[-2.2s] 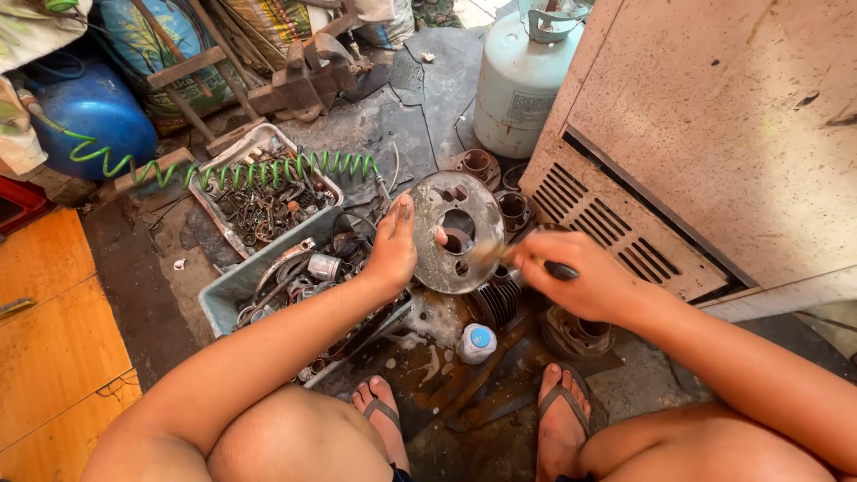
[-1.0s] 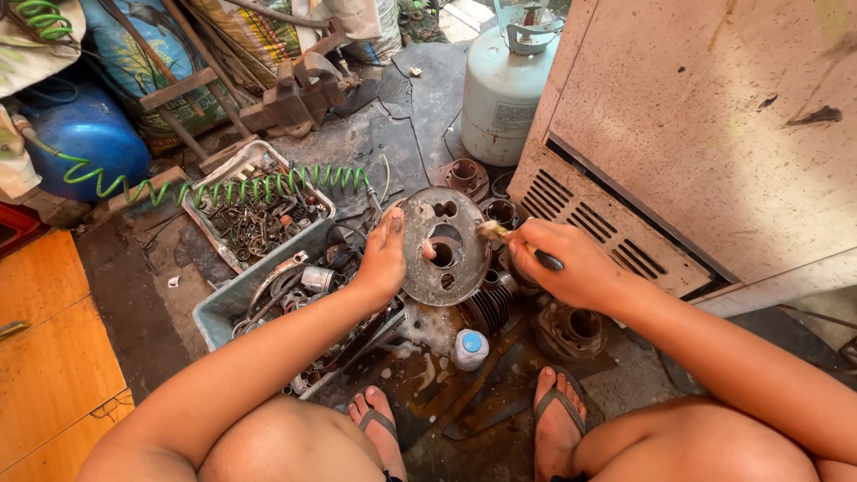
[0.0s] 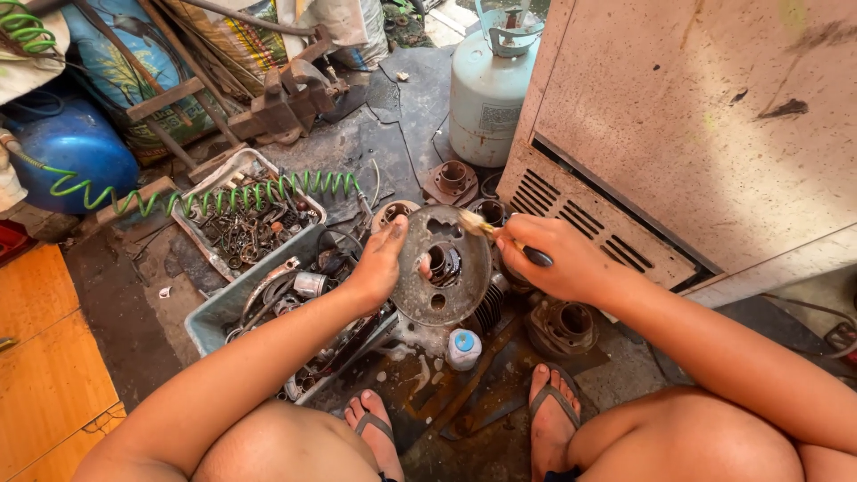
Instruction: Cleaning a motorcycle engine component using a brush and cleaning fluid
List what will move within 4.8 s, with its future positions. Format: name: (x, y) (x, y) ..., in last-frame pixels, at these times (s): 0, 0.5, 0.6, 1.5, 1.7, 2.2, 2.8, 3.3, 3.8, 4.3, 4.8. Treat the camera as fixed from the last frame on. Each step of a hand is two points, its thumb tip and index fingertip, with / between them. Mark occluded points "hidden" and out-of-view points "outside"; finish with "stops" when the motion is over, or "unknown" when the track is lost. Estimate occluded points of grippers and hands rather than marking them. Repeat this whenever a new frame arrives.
round metal plate with holes: (441, 265) (443, 274) (447, 278) (440, 256) (438, 255) (432, 251) (437, 250) (433, 249) (430, 251) (433, 252) (445, 271)
small paintbrush with black-tipped handle: (505, 238) (500, 248) (485, 277) (467, 321) (467, 305) (469, 319) (463, 319) (490, 306) (485, 297) (512, 249) (506, 249)
left hand: (409, 226)/(433, 242) (416, 232)/(438, 249) (428, 237)/(450, 254) (392, 225)/(404, 225) (387, 220)/(409, 228) (398, 218)/(410, 220) (382, 216)/(395, 216) (380, 216)/(400, 222) (376, 212)/(402, 230) (386, 211)/(406, 221) (396, 226)/(415, 228)
right hand: (499, 242)/(508, 254) (496, 255)/(503, 258) (482, 279)/(484, 283) (462, 337)/(469, 329) (465, 324)/(463, 314) (468, 332)/(475, 328) (463, 330)/(461, 328) (483, 312)/(492, 314) (478, 296)/(482, 310) (502, 255)/(510, 256) (498, 258)/(501, 264)

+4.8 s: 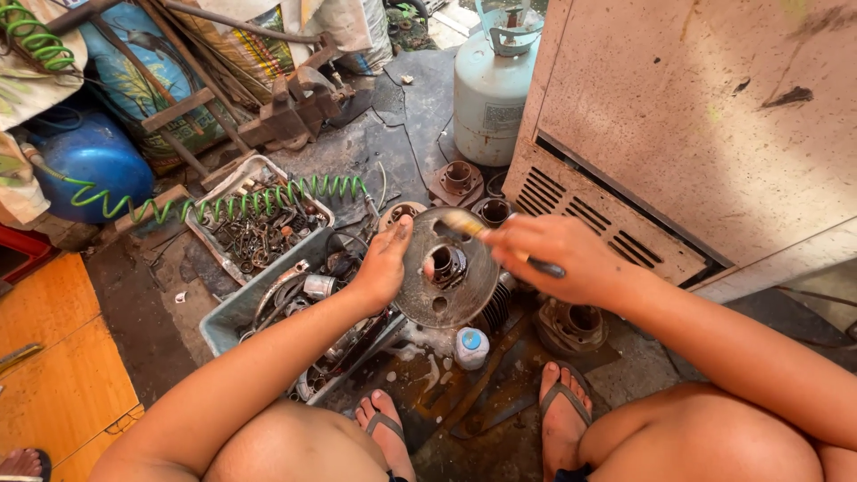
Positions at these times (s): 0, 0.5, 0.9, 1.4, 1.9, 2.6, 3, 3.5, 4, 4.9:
round metal plate with holes: (446, 268) (446, 262) (445, 261) (431, 239) (434, 240) (443, 247) (434, 235) (433, 240) (436, 240) (445, 260)
small paintbrush with black-tipped handle: (502, 244) (503, 252) (494, 267) (492, 286) (482, 280) (473, 297) (476, 290) (492, 284) (475, 295) (479, 262)
left hand: (396, 225)/(416, 227) (398, 222)/(415, 227) (399, 212)/(417, 227) (384, 213)/(401, 216) (388, 214)/(401, 215) (390, 221)/(397, 219) (390, 209)/(406, 211) (377, 218)/(396, 222) (383, 217)/(401, 221) (401, 227)/(413, 221)
right hand: (494, 253)/(498, 258) (493, 258)/(506, 264) (486, 281)/(490, 279) (481, 291)/(488, 297) (474, 288)/(486, 291) (465, 305)/(473, 310) (474, 295)/(479, 306) (480, 284)/(493, 292) (462, 299)/(460, 307) (471, 278)/(470, 280)

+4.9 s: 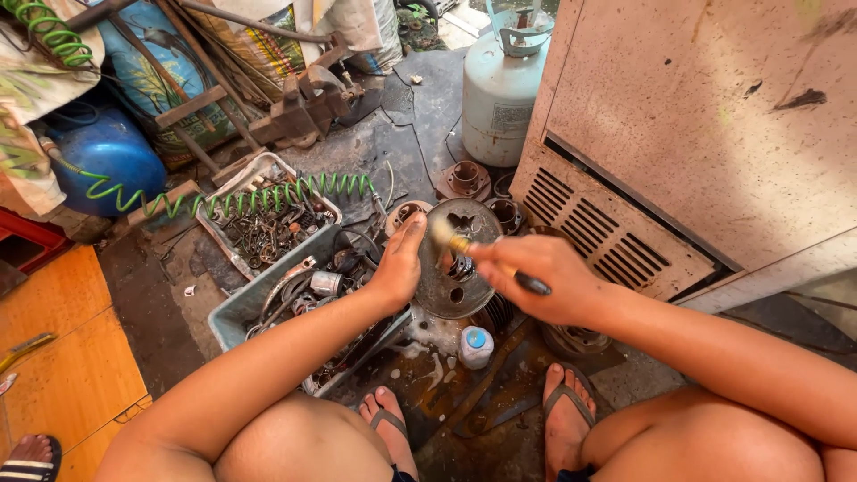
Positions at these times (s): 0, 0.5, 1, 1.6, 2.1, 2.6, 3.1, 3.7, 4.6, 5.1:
round metal plate with holes: (455, 258) (460, 256) (439, 239) (428, 234) (436, 241) (443, 273) (391, 261) (402, 322) (431, 317) (434, 324)
small paintbrush with black-tipped handle: (490, 260) (488, 281) (520, 247) (502, 279) (488, 288) (451, 264) (375, 279) (390, 329) (412, 322) (418, 328)
clear plastic bottle with blue cap: (475, 347) (475, 347) (475, 347) (475, 347) (475, 347) (475, 347) (475, 347) (469, 349) (538, 351) (550, 355)
left hand: (412, 224)/(424, 219) (421, 219)/(424, 216) (402, 212)/(410, 210) (387, 211)/(400, 211) (390, 212)/(394, 211) (422, 226)/(425, 236) (365, 245)/(376, 254) (404, 304)/(402, 310) (415, 287)/(420, 297) (428, 297)/(428, 310)
right hand: (482, 275)/(480, 277) (478, 296)/(475, 286) (507, 255)/(520, 254) (489, 288)/(495, 291) (477, 289)/(477, 300) (450, 278)/(441, 264) (485, 306)/(465, 273) (469, 359)/(458, 333) (474, 344)/(480, 330) (484, 369)/(504, 347)

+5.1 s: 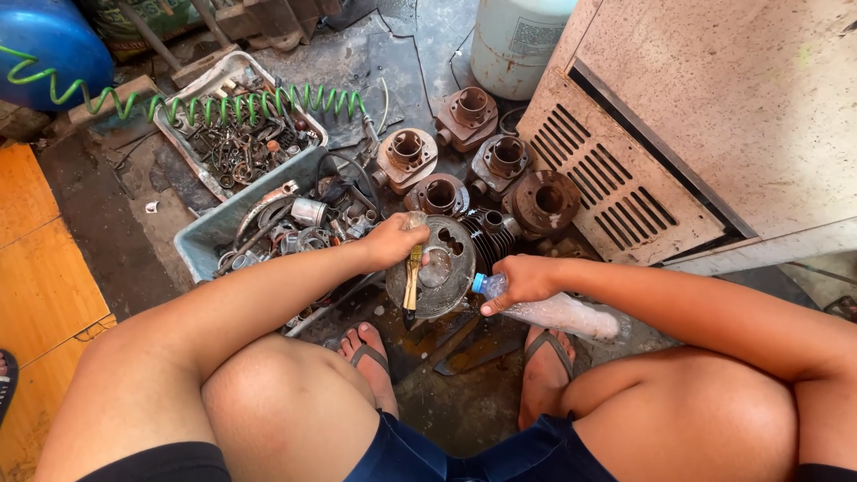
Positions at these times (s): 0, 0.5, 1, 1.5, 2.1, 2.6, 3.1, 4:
clear plastic bottle with blue cap: (546, 305) (552, 308) (553, 309) (538, 298) (531, 300) (529, 300) (528, 302) (478, 291)
right hand: (482, 316)/(502, 294) (482, 313)/(497, 287) (479, 318)/(498, 291) (467, 282)/(490, 263) (463, 310)/(479, 272) (465, 323)/(478, 281) (467, 326)/(484, 287) (472, 305)/(471, 274)

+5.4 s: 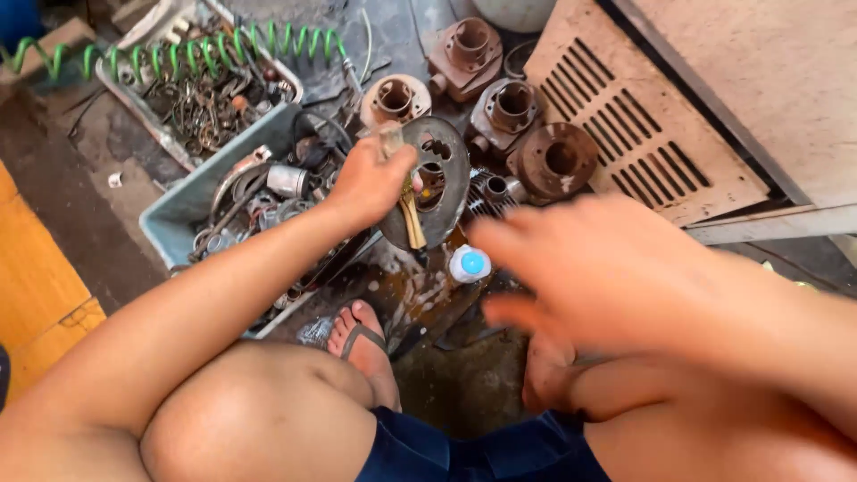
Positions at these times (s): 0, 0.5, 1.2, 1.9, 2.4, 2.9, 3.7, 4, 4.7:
round metal plate with holes: (423, 183) (447, 147) (436, 161) (433, 162) (462, 192) (455, 187) (436, 176) (436, 176) (434, 166)
small paintbrush with black-tipped handle: (406, 198) (432, 165) (539, 135) (518, 178) (479, 167) (464, 200) (498, 156) (497, 157) (476, 188)
left hand: (412, 152)/(418, 167) (407, 126)/(413, 138) (374, 112)/(393, 137) (364, 138)/(372, 138) (387, 135)/(450, 169) (399, 140)/(419, 141) (373, 130)/(404, 154) (374, 124)/(405, 146) (365, 127)/(400, 136)
right hand: (494, 315)/(511, 261) (458, 201)/(467, 159) (540, 167)/(533, 138) (506, 183)/(502, 184) (469, 167)/(460, 177) (452, 206)/(438, 208) (493, 160)/(495, 170) (495, 162)/(480, 157) (477, 183)/(464, 183)

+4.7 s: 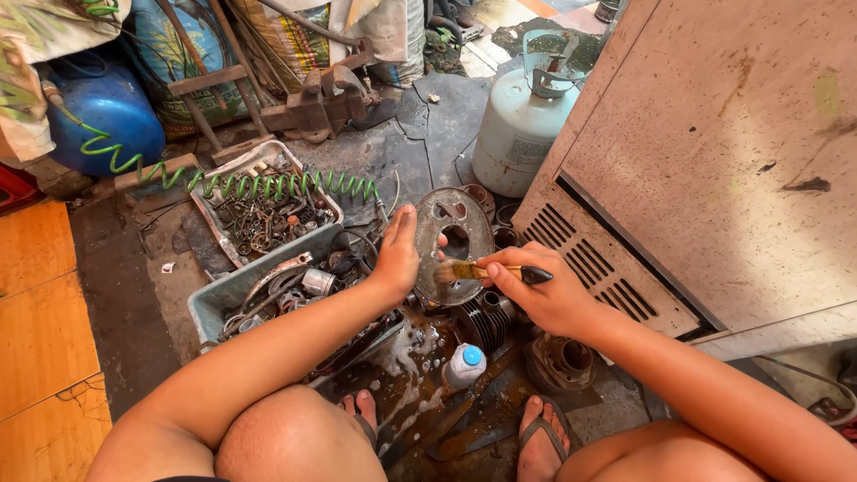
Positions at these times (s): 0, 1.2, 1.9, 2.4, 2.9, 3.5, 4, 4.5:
round metal plate with holes: (450, 248) (442, 239) (463, 256) (465, 260) (470, 268) (469, 273) (460, 249) (457, 243)
small paintbrush with black-tipped handle: (493, 272) (505, 283) (497, 260) (504, 261) (526, 248) (523, 245) (522, 264) (515, 275)
left hand: (396, 210)/(421, 219) (395, 203)/(395, 205) (423, 216)/(423, 211) (432, 220)/(434, 217) (441, 227)/(438, 220) (438, 228)/(437, 222) (414, 218)/(426, 216) (411, 209)/(408, 209)
right hand: (495, 268)/(482, 267) (498, 281)/(496, 291) (493, 272)/(485, 271) (499, 267)/(503, 284) (518, 245)/(523, 257) (520, 252)/(518, 270) (508, 265)/(519, 275) (508, 283)/(515, 295)

